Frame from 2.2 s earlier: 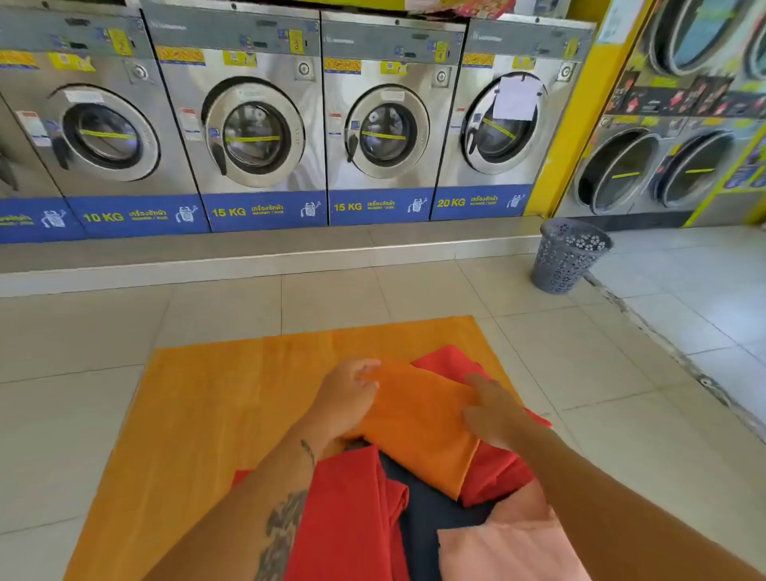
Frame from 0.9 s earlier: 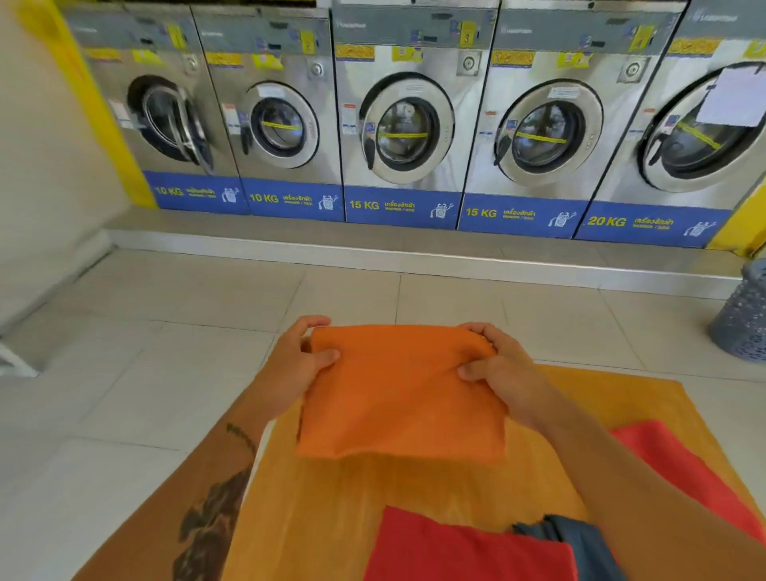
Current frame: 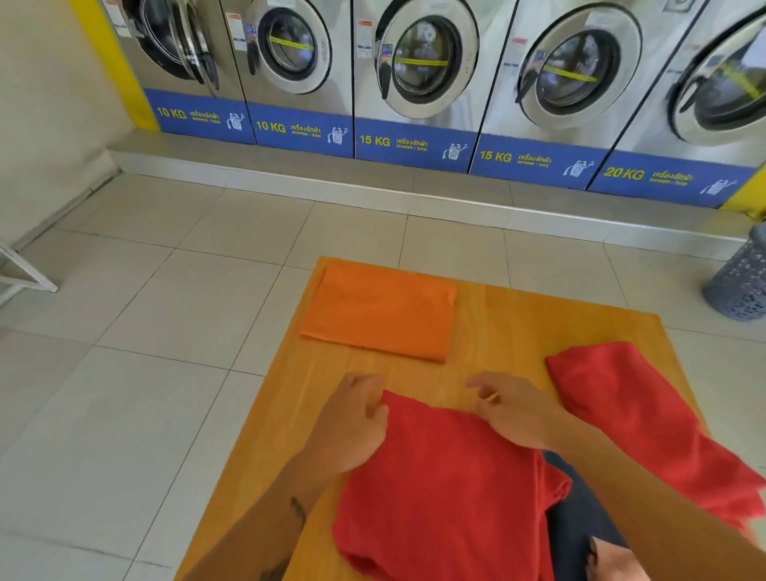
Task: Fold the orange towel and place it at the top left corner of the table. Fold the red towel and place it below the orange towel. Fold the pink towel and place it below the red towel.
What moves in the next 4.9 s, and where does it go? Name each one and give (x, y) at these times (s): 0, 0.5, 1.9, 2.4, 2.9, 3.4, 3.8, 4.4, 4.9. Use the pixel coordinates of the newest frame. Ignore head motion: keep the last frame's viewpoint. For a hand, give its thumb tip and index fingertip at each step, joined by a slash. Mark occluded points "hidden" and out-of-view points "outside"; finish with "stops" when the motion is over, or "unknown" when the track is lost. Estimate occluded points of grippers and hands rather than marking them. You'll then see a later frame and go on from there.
red towel: (445, 491) (431, 524) (347, 436) (344, 414) stops
pink towel: (616, 563) (616, 563) (616, 563) (616, 563) outside outside outside (344, 541) (338, 556)
left hand: (387, 404)/(387, 374) (403, 497)/(383, 416) (296, 416)/(297, 378) (435, 481)/(456, 453) outside outside outside (215, 532)/(219, 482) outside/(271, 530)
right hand: (473, 404)/(464, 384) (488, 501)/(471, 433) (396, 446)/(413, 390) (595, 555)/(584, 496) outside/(696, 549) outside outside/(709, 575) (425, 569)/(450, 495) outside/(405, 534)

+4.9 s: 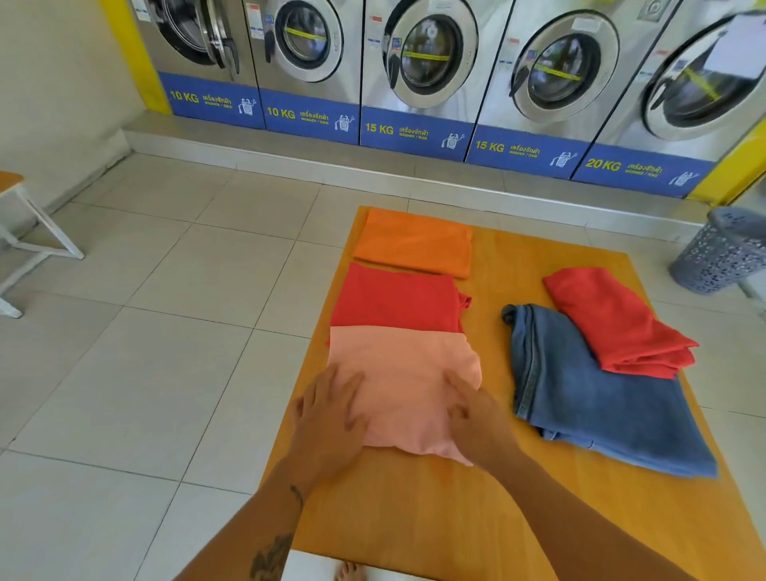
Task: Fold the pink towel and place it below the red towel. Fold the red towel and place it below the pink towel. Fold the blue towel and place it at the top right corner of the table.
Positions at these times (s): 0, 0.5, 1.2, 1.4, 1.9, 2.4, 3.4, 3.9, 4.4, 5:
pink towel: (402, 389) (405, 393) (409, 359) stops
red towel: (618, 323) (618, 323) (618, 323) (616, 319) (584, 314) (621, 321) (417, 438) (373, 456) (349, 430) (349, 430)
left hand: (366, 410)/(357, 367) (354, 387)/(353, 357) (621, 352)/(625, 326) (617, 323)/(622, 303) (585, 278)/(578, 261) (620, 281)/(604, 261) (370, 418)/(365, 368) (312, 425)/(312, 390) (435, 349)/(458, 329) (583, 393)/(547, 353)
right hand: (457, 401)/(451, 367) (468, 403)/(459, 365) (672, 361)/(675, 341) (666, 336)/(683, 329) (624, 304)/(653, 288) (689, 333)/(681, 287) (478, 439)/(465, 401) (435, 455)/(413, 428) (565, 426)/(539, 399) (670, 407)/(671, 371)

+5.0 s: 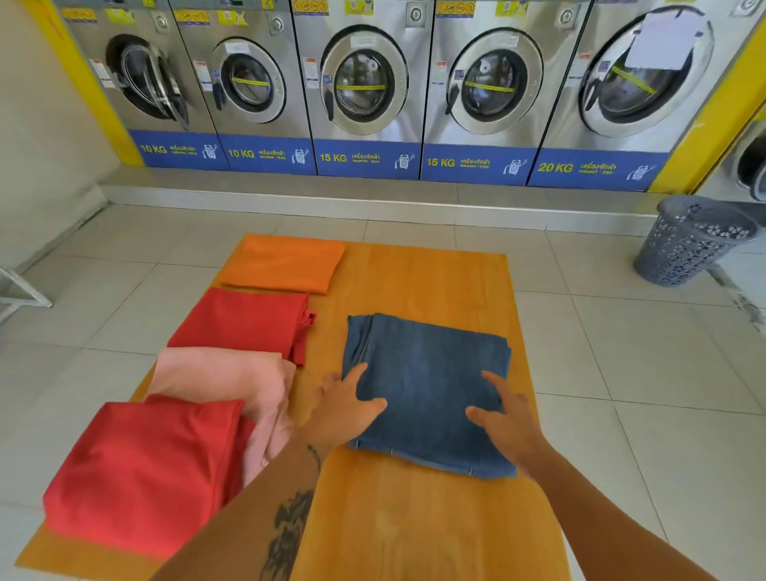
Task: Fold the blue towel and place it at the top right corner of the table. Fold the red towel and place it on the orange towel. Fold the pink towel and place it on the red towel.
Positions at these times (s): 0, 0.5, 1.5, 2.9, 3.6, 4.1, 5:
red towel: (245, 322) (245, 322) (245, 322) (263, 262) (284, 263) (277, 259) (277, 259)
pink towel: (233, 386) (233, 386) (233, 386) (233, 386) (233, 386) (233, 386) (212, 330)
folded blue denim cloth: (429, 391) (430, 349) (445, 292) stops
left hand: (384, 398)/(365, 360) (392, 342)/(384, 304) (299, 285)/(309, 271) (241, 241)/(241, 219) (257, 254)/(259, 241) (188, 348)/(203, 331) (190, 351)/(198, 331)
right hand: (469, 406)/(483, 368) (461, 355)/(472, 319) (385, 290)/(387, 271) (291, 249)/(299, 223) (309, 259)/(324, 238) (281, 341)/(304, 314) (286, 351)/(309, 319)

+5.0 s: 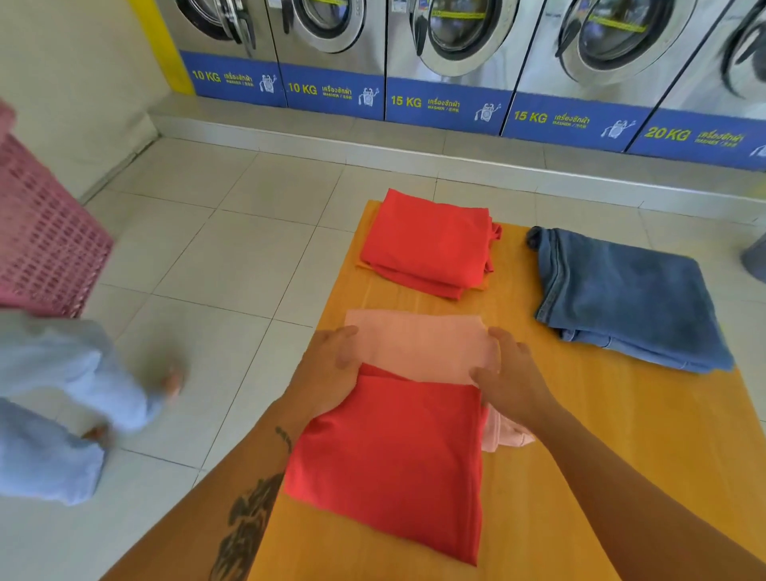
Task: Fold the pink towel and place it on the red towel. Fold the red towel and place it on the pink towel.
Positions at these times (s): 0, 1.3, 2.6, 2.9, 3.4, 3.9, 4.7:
pink towel: (421, 351) (409, 272) (409, 272) (409, 272) (409, 272) (409, 272) (437, 333)
red towel: (393, 455) (422, 419) (468, 356) (442, 227) (432, 216) (429, 208) (423, 226)
left hand: (358, 357)/(356, 329) (363, 380)/(384, 346) (417, 346)/(425, 309) (405, 222)/(409, 192) (406, 226)/(402, 212) (379, 250)/(382, 221) (391, 343)/(397, 306)
right hand: (475, 370)/(491, 330) (453, 429)/(454, 354) (498, 371)/(482, 323) (477, 255)/(466, 217) (464, 238)/(466, 214) (475, 249)/(481, 217) (473, 355)/(459, 310)

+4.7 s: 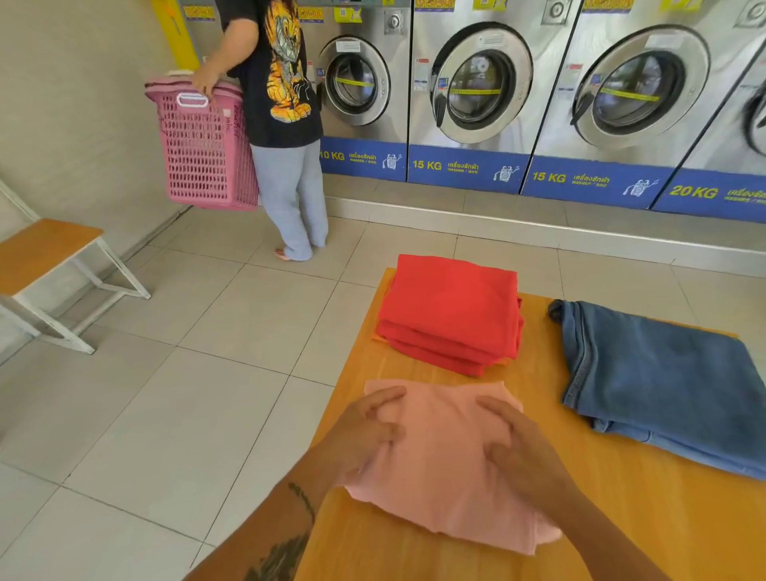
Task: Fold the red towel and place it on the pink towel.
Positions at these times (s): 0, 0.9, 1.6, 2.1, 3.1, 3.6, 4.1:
pink towel: (445, 461) (445, 276) (443, 278) (449, 283) (453, 288) stops
left hand: (404, 433)/(410, 390) (407, 282)/(417, 263) (434, 277)/(439, 259) (418, 273)/(423, 261) (402, 266)/(395, 265) (442, 265)/(450, 243) (445, 279)/(440, 261)
right hand: (493, 449)/(477, 396) (493, 292)/(502, 276) (463, 287)/(475, 263) (494, 276)/(503, 270) (526, 307)/(522, 294) (483, 274)/(489, 245) (472, 288)/(488, 271)

